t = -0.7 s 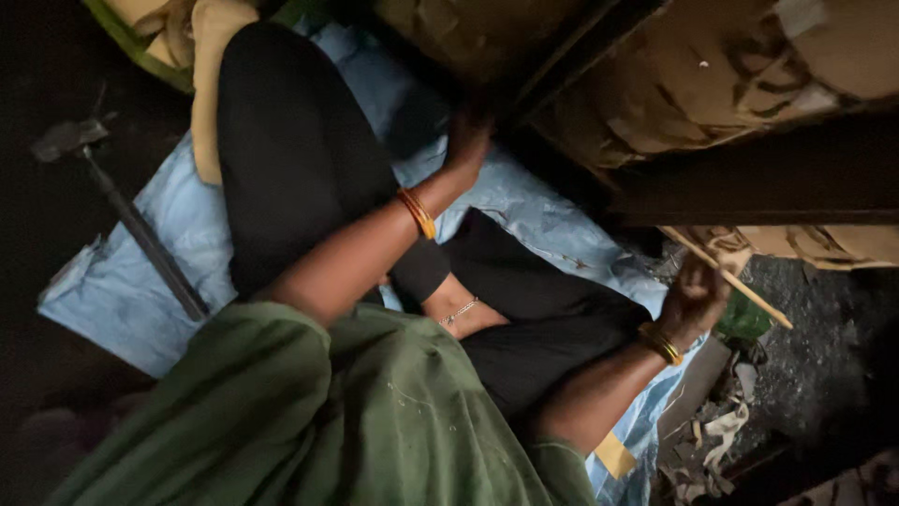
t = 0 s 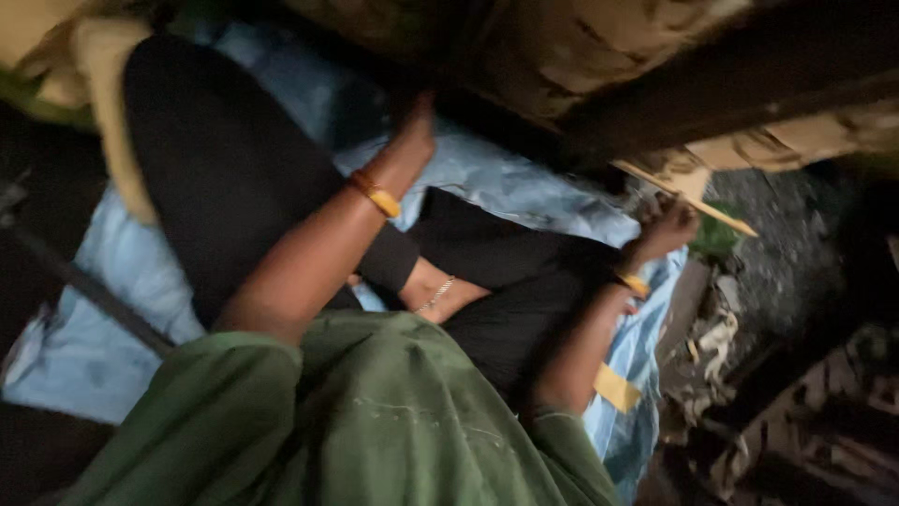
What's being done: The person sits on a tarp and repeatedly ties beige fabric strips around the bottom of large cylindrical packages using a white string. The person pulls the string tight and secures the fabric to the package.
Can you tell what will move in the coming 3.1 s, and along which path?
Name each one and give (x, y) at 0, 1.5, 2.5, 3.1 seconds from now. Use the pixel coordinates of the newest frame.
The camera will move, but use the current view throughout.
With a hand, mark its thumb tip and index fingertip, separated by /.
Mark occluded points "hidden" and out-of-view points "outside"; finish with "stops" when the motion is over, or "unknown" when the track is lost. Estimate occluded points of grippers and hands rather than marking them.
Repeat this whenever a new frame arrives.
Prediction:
left hand: (431, 76)/(422, 60) (425, 50)/(427, 43) (351, 6)/outside (422, 33)/outside
right hand: (687, 189)/(685, 185) (567, 140)/(573, 132) (550, 160)/(575, 128) (544, 170)/(561, 135)

